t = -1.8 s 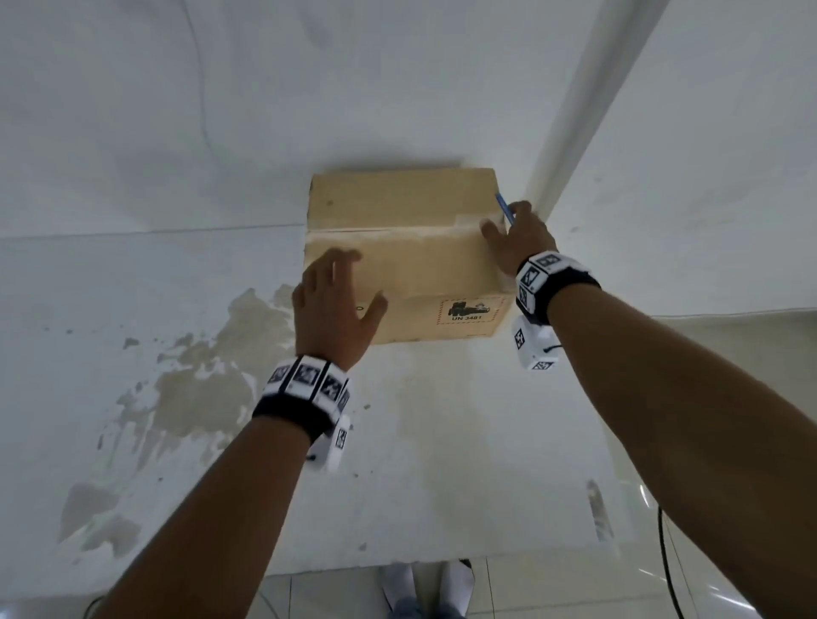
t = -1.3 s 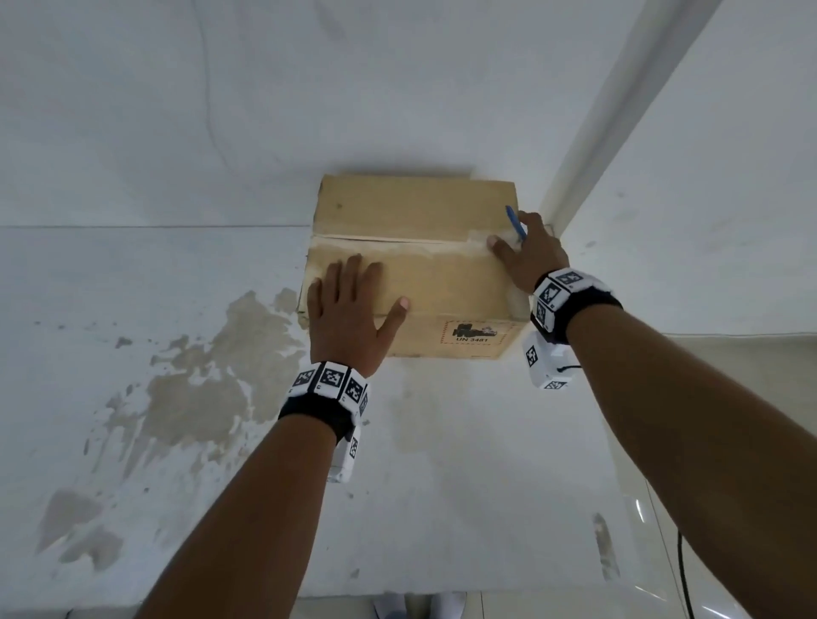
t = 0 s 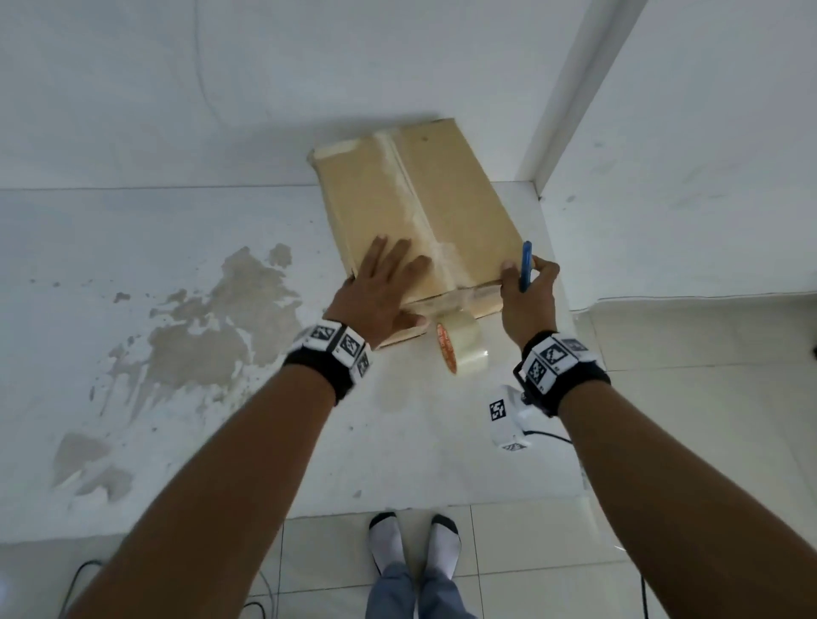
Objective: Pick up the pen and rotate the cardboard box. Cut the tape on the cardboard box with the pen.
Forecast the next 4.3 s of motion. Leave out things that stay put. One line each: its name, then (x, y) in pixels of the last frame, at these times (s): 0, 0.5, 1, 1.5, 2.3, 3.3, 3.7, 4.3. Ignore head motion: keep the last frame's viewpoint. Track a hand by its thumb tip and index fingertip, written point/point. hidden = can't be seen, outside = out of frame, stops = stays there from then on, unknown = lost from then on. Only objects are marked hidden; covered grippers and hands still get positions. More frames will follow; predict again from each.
blue pen-shaped cutter: (526, 267) (540, 282) (455, 339) (453, 331) (492, 318) (482, 319) (486, 315) (459, 323)
roll of clear packing tape: (461, 343) (461, 343) (461, 343) (461, 343) (447, 354) (456, 363) (446, 365) (441, 367)
left hand: (430, 319)/(419, 264) (383, 315)/(406, 249) (383, 314)/(407, 249) (386, 316)/(409, 249) (431, 319)/(442, 349) (429, 326)/(448, 370) (426, 329)/(448, 366) (419, 330)/(444, 364)
right hand: (510, 261)/(525, 265) (523, 289)/(520, 283) (451, 348)/(441, 312) (456, 343)/(449, 357) (486, 314)/(487, 313) (475, 313)/(476, 312) (490, 317)/(495, 321) (468, 333)/(445, 305)

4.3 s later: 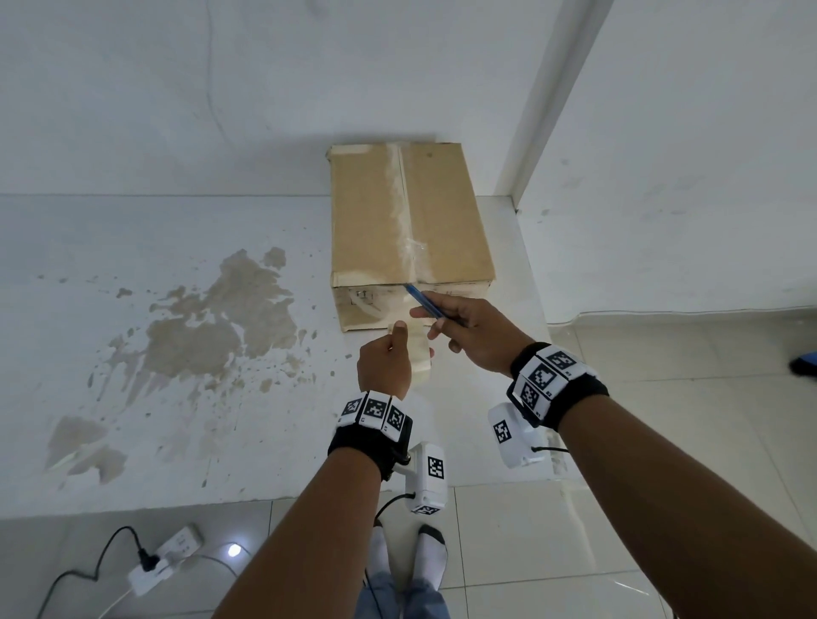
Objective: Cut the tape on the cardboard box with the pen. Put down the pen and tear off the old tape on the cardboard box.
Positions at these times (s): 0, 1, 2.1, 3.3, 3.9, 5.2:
blue pen-shaped cutter: (430, 306) (532, 414) (521, 411) stops
left hand: (398, 319)/(421, 351) (410, 317)/(404, 342) (401, 328)/(421, 356) (400, 324)/(422, 354) (399, 319)/(416, 353) (390, 320)/(413, 352)
right hand: (441, 319)/(421, 295) (529, 405)/(528, 400) (433, 287)/(422, 285) (424, 293)/(430, 283) (419, 296)/(431, 284) (410, 296)/(429, 279)

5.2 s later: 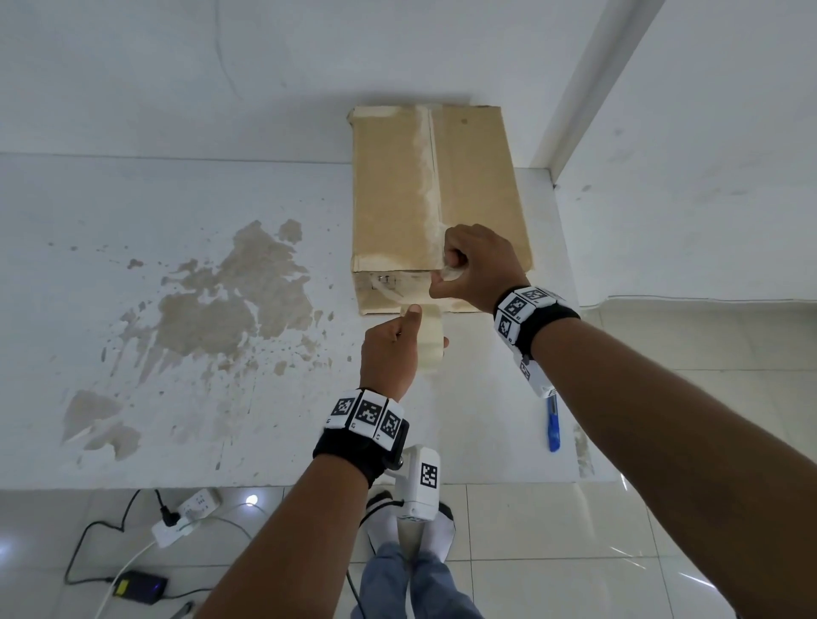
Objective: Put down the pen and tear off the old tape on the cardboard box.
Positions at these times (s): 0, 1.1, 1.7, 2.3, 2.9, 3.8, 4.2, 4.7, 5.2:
left hand: (414, 309)/(438, 343) (431, 313)/(432, 354) (429, 311)/(427, 355) (424, 308)/(425, 351) (420, 313)/(440, 362) (424, 306)/(429, 350) (424, 310)/(432, 352) (424, 293)/(421, 341) (414, 295)/(438, 332)
right hand: (437, 282)/(460, 266) (453, 278)/(453, 265) (451, 283)/(453, 264) (452, 285)/(454, 263) (423, 291)/(446, 257) (457, 287)/(449, 247) (427, 284)/(455, 259) (443, 261)/(452, 261) (444, 275)/(440, 257)

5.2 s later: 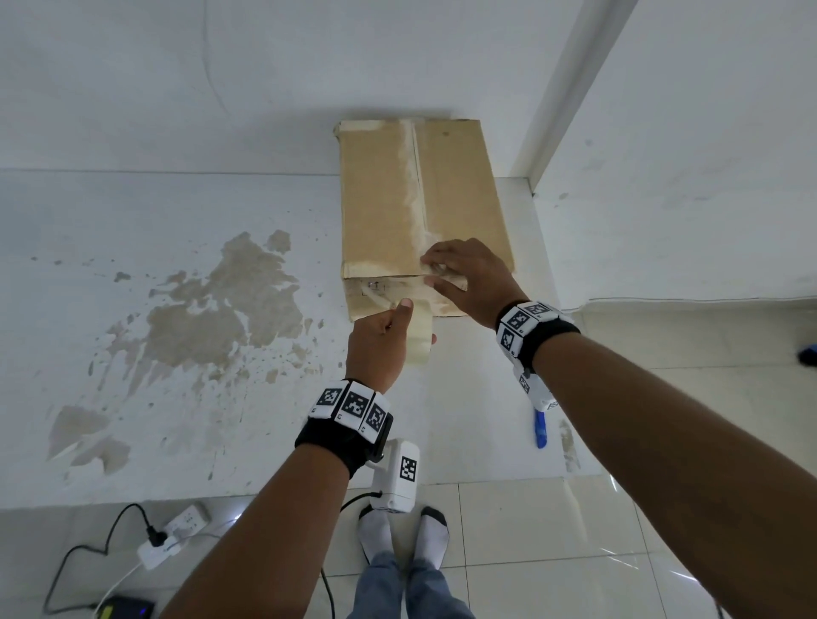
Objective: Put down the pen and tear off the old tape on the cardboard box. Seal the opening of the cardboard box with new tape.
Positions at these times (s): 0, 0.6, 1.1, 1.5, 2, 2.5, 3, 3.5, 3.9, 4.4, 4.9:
roll of clear packing tape: (419, 332) (422, 331) (423, 331) (423, 333) (425, 336) (424, 342) (418, 338) (423, 318) (433, 284) (444, 225) (430, 202)
left hand: (403, 300)/(426, 335) (410, 297)/(422, 339) (413, 299)/(418, 339) (413, 300)/(413, 342) (411, 305)/(431, 339) (413, 309)/(425, 347) (407, 306)/(425, 346) (417, 270)/(417, 332) (422, 258)/(442, 281) (433, 187)/(463, 206) (422, 179)/(448, 210)
right hand: (430, 280)/(427, 263) (444, 284)/(428, 255) (438, 286)/(426, 259) (437, 286)/(426, 259) (426, 287)/(424, 260) (424, 287)/(429, 264) (428, 296)/(430, 264) (459, 283)/(431, 248) (435, 221)/(433, 193) (439, 178)/(431, 123) (442, 133)/(433, 137)

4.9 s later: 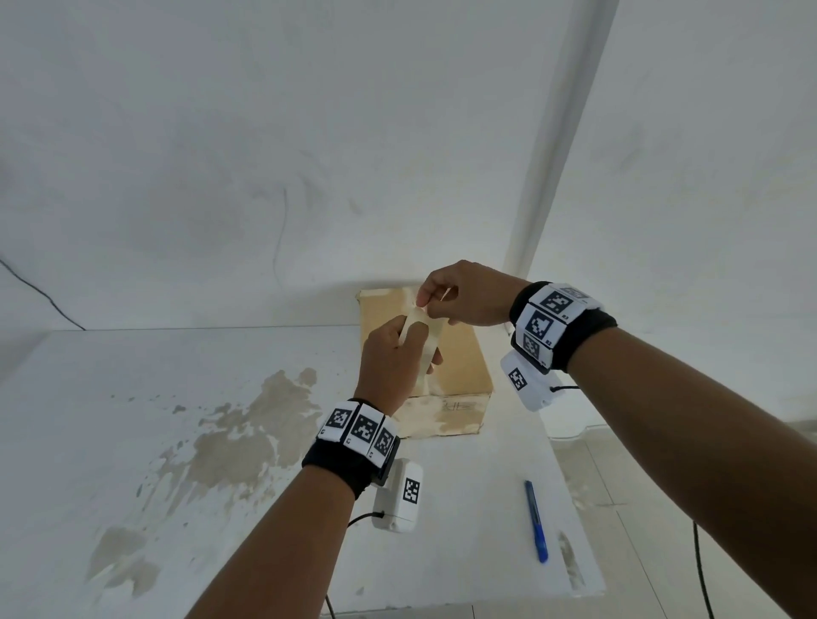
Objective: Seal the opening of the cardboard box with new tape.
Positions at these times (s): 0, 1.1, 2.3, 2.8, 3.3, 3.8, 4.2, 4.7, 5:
roll of clear packing tape: (421, 342) (415, 322) (399, 304) (401, 306) (409, 311) (403, 303) stops
left hand: (416, 330)/(432, 346) (414, 316)/(424, 334) (402, 292)/(407, 320) (410, 291)/(409, 324) (409, 298)/(406, 331) (403, 297)/(405, 325) stops
right hand: (425, 305)/(421, 307) (425, 298)/(407, 291) (409, 275)/(407, 279) (417, 278)/(414, 281) (419, 284)/(422, 289) (414, 276)/(416, 278) (409, 275)/(406, 276) (409, 275)/(405, 277) (409, 278)/(407, 283)

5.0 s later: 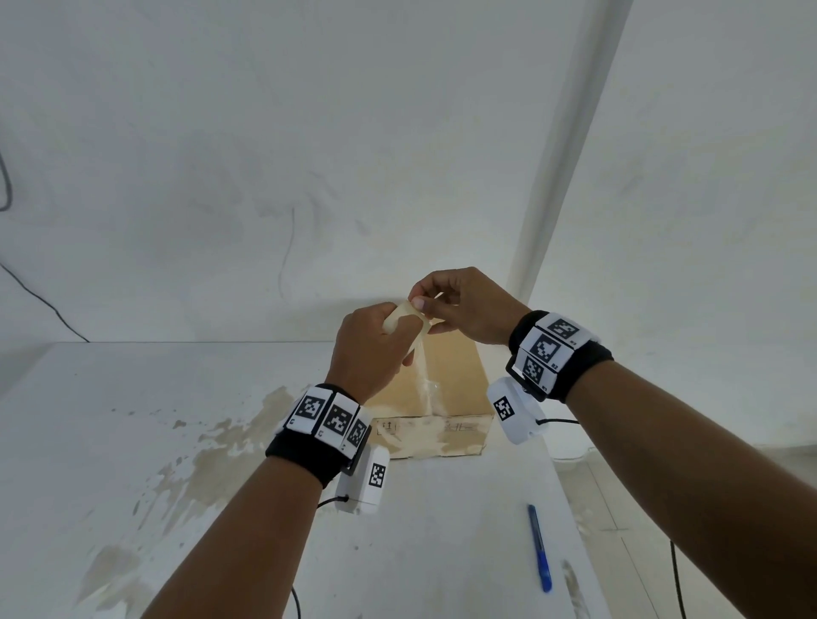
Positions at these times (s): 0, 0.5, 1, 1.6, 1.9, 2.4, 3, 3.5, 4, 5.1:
roll of clear packing tape: (405, 323) (406, 324) (405, 332) (397, 325) (397, 324) (379, 326) (394, 325) (400, 329) (396, 329) (402, 323)
left hand: (409, 317)/(411, 343) (412, 318)/(412, 345) (414, 333)/(402, 358) (400, 318)/(400, 345) (393, 312)/(398, 339) (371, 310)/(376, 344) (390, 314)/(405, 333) (380, 311)/(384, 341) (375, 303)/(373, 328) (406, 321)/(408, 343)
right hand: (416, 300)/(413, 305) (415, 302)/(413, 310) (419, 312)/(420, 314) (420, 314)/(422, 310) (415, 298)/(415, 293) (413, 274)/(413, 283) (408, 304)/(409, 303) (410, 274)/(423, 294) (415, 278)/(402, 283) (418, 301)/(418, 300)

